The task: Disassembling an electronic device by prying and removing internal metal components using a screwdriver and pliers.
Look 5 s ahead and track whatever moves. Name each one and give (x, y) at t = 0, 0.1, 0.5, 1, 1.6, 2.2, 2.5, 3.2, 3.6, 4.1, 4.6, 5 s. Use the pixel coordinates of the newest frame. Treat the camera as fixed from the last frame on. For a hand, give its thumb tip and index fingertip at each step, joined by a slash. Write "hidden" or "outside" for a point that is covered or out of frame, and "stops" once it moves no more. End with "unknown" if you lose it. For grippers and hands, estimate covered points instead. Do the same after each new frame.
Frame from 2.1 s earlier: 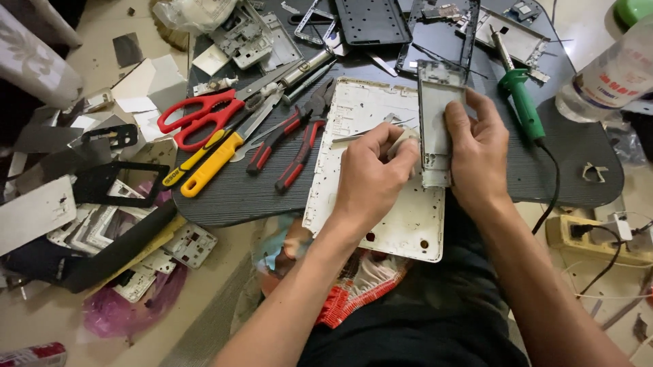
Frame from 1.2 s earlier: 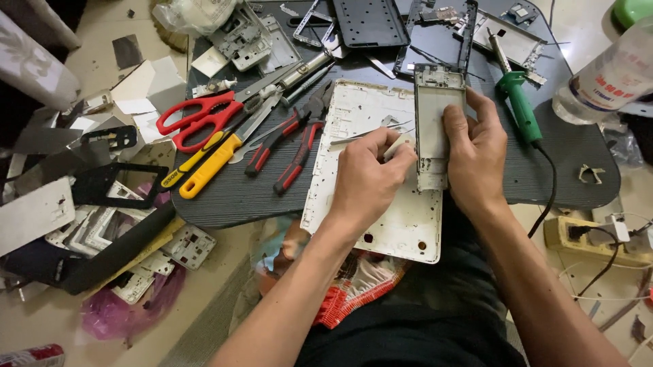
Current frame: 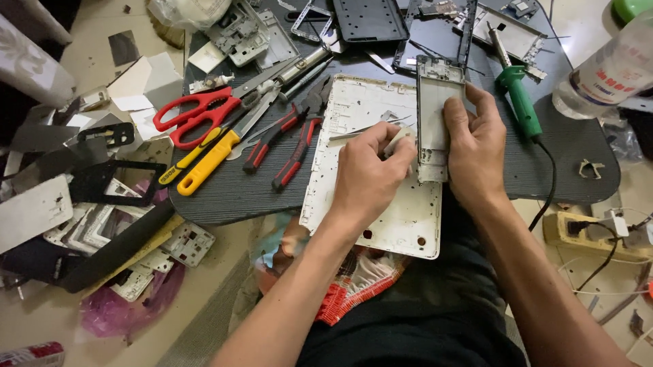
gray metal phone frame: (439, 118) (438, 119) (436, 121) (421, 115) (408, 99) (400, 105) (397, 95) (391, 89) (390, 92) (384, 96) stops
small flat metal pry tool: (397, 140) (396, 140) (394, 144) hidden hidden hidden hidden (377, 121) (376, 120) (374, 121) (375, 119) (379, 122)
left hand: (408, 144)/(413, 152) (409, 143)/(415, 150) (404, 149)/(410, 157) (398, 135)/(394, 150) (400, 123)/(408, 132) (400, 115)/(405, 127) (400, 107)/(403, 119) (401, 108)/(403, 126) (391, 110)/(394, 125) (387, 117)/(387, 135) (386, 120)/(385, 135) (393, 126)/(393, 141)
right hand: (452, 98)/(460, 84) (454, 98)/(461, 84) (452, 99)/(459, 83) (411, 104)/(440, 76) (419, 113)/(408, 102) (406, 137)/(408, 96) (409, 129)/(406, 95) (407, 123)/(399, 89) (408, 121)/(395, 89) (412, 132)/(392, 94) (421, 137)/(393, 94) (424, 138)/(395, 95)

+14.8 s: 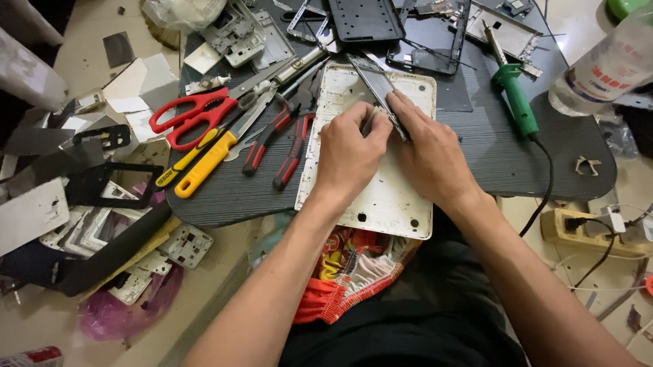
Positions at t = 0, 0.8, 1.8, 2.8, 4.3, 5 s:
left hand: (382, 118)/(382, 134) (382, 120)/(382, 137) (386, 121)/(385, 137) (392, 114)/(396, 127) (390, 117)/(395, 130) (392, 123)/(392, 140)

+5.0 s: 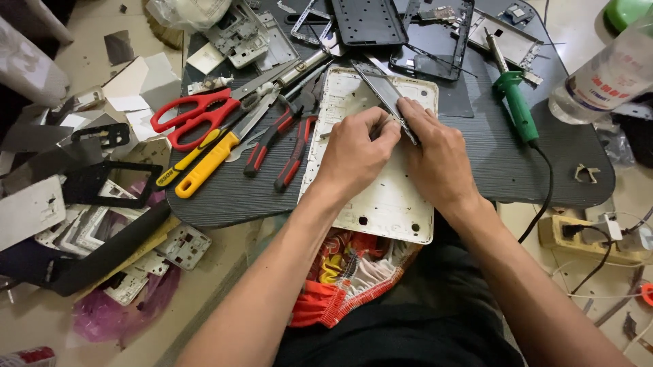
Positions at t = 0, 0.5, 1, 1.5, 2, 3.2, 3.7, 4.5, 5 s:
left hand: (396, 126)/(395, 143) (398, 129)/(398, 145) (395, 122)/(399, 136) (396, 125)/(395, 139) (394, 128)/(394, 144) (395, 126)/(394, 144) (398, 123)/(401, 138) (395, 123)/(400, 139) (397, 120)/(401, 129)

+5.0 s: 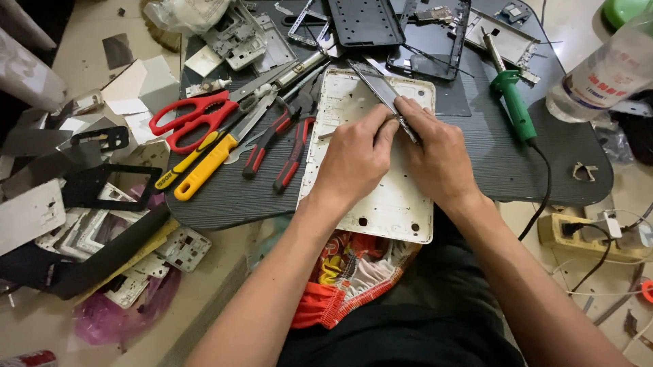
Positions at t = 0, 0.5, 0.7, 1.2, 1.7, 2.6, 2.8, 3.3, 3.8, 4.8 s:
left hand: (394, 120)/(398, 130) (391, 125)/(392, 142) (391, 128)/(391, 148) (394, 122)/(398, 135) (392, 122)/(397, 132) (392, 124)/(396, 133) (391, 125)/(397, 136) (390, 129)/(389, 149) (392, 126)/(397, 140) (390, 133)/(389, 150)

